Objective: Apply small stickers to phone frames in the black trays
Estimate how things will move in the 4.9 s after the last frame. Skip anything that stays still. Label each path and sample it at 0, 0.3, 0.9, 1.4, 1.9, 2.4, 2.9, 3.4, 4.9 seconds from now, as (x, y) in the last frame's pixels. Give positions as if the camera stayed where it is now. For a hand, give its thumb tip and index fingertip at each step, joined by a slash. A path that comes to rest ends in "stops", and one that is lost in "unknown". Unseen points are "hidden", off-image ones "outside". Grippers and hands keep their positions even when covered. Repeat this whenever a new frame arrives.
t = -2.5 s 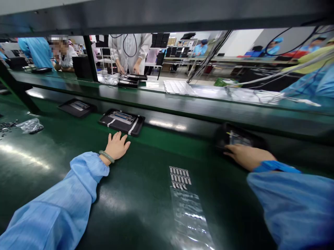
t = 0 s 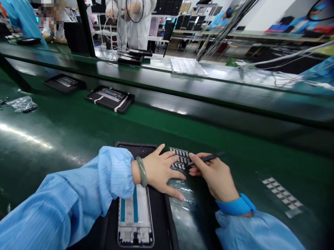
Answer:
black tweezers: (206, 159) (214, 158) (180, 142) (156, 155) (154, 157) (153, 156) (153, 156) (152, 157) (160, 153)
small grey sticker: hidden (187, 163) (151, 151) (133, 163) (131, 163) (130, 162) (130, 162) (130, 162) hidden
left hand: (183, 202)/(186, 177) (185, 187)/(184, 170) (143, 166)/(140, 167) (126, 184)/(128, 172) (127, 184)/(127, 172) unknown
right hand: (189, 153)/(194, 156) (197, 150)/(201, 155) (160, 140)/(165, 143) (139, 152)/(145, 157) (136, 154)/(143, 159) (134, 153)/(141, 159) (134, 153)/(141, 159) (134, 153)/(141, 159) (139, 149)/(145, 151)

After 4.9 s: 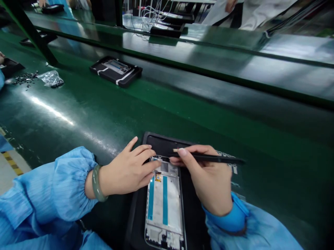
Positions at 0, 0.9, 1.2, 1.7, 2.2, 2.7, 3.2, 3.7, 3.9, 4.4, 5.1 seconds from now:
black tweezers: (209, 158) (188, 153) (186, 153) (189, 154) (187, 153) (186, 153) (185, 153) (186, 160) (197, 152) (186, 156) (182, 150)
right hand: (177, 147)/(183, 150) (166, 148)/(171, 151) (166, 147)/(171, 151) (167, 149)/(172, 146) (167, 148)/(170, 146) (167, 149)/(169, 146) (166, 149)/(167, 146) (166, 152)/(166, 150) (170, 149)/(174, 146) (165, 152)/(166, 151) (161, 149)/(162, 146)

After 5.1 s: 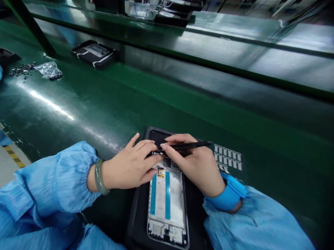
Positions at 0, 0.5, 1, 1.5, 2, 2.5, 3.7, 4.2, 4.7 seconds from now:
black tray with phone frame: (166, 194) (166, 194) (166, 194) (166, 194) (166, 194) (166, 194) (166, 194) (169, 186) (171, 179)
black tweezers: (186, 146) (196, 148) (190, 151) (196, 146) (197, 147) (186, 154) (190, 151) hidden hidden
left hand: (155, 168)/(164, 157) (155, 169)/(163, 158) (156, 169)/(163, 158) (155, 168)/(162, 158) (155, 168)/(163, 159) (156, 168)/(163, 159) (160, 170)/(157, 158) unknown
right hand: (165, 144)/(166, 142) (170, 144)/(173, 141) (169, 146)/(169, 143) (170, 144)/(173, 140) (171, 143)/(174, 140) (168, 147)/(165, 143) (171, 146)/(170, 146) unknown

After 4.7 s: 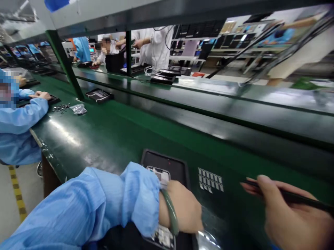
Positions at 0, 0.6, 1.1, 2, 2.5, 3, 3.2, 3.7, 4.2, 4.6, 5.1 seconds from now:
black tray with phone frame: (164, 198) (156, 118) (147, 115) stops
black tray with phone frame: hidden outside outside (260, 151) (169, 170) (157, 213) (158, 216) stops
black tweezers: hidden (297, 204) outside (229, 151) (137, 200) (263, 206) (259, 202) (243, 193) (244, 191) (245, 195) (215, 173)
small grey sticker: hidden hidden hidden hidden hidden hidden hidden hidden (204, 190) (189, 184) (181, 174)
left hand: (203, 222)/(189, 216) (151, 129)/(149, 122) (156, 145)/(156, 135) (158, 144)/(158, 136) (159, 145)/(160, 131) (158, 177)/(163, 152) (171, 190)/(177, 165) (213, 232)/(215, 206) (202, 191)/(198, 191) (186, 186)/(184, 187) (165, 183)/(164, 175)

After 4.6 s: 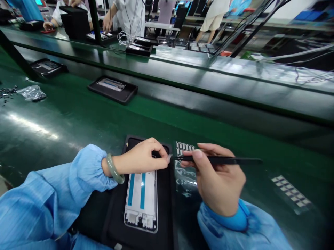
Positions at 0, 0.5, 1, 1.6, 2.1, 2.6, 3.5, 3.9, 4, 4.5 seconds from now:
black tweezers: (218, 160) (193, 144) (163, 146) (161, 147) (160, 147) (172, 145) (165, 147) (164, 147) (169, 148) (165, 149)
small grey sticker: (170, 158) (162, 150) (143, 155) (142, 155) (141, 155) hidden hidden hidden hidden hidden
left hand: (167, 160)/(165, 162) (148, 162)/(146, 154) (136, 170)/(137, 162) unknown
right hand: (193, 151)/(198, 145) (175, 140)/(176, 139) (149, 143)/(152, 144) (147, 143)/(150, 144) (146, 143)/(150, 144) (155, 141)/(158, 140) (148, 145)/(150, 142) stops

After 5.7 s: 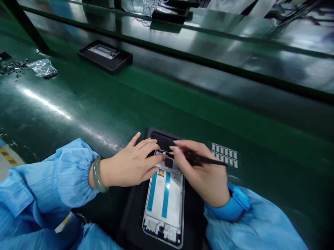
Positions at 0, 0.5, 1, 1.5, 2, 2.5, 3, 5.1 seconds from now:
black tray with phone frame: (164, 194) (164, 194) (164, 194) (164, 194) (164, 194) (164, 194) (164, 194) (174, 75)
black tweezers: (197, 158) (198, 157) (191, 160) (198, 155) (188, 148) (194, 151) (193, 145) hidden
left hand: (157, 166)/(165, 156) (157, 167)/(166, 156) (157, 167)/(166, 157) (157, 167)/(166, 157) (155, 166)/(165, 156) (155, 167)/(164, 156) (160, 161)/(166, 153) (157, 94)/(156, 85)
right hand: (175, 149)/(173, 143) (175, 149)/(173, 142) (171, 150)/(168, 147) (175, 146)/(173, 144) (168, 145)/(167, 137) (173, 146)/(172, 140) (175, 141)/(172, 138) unknown

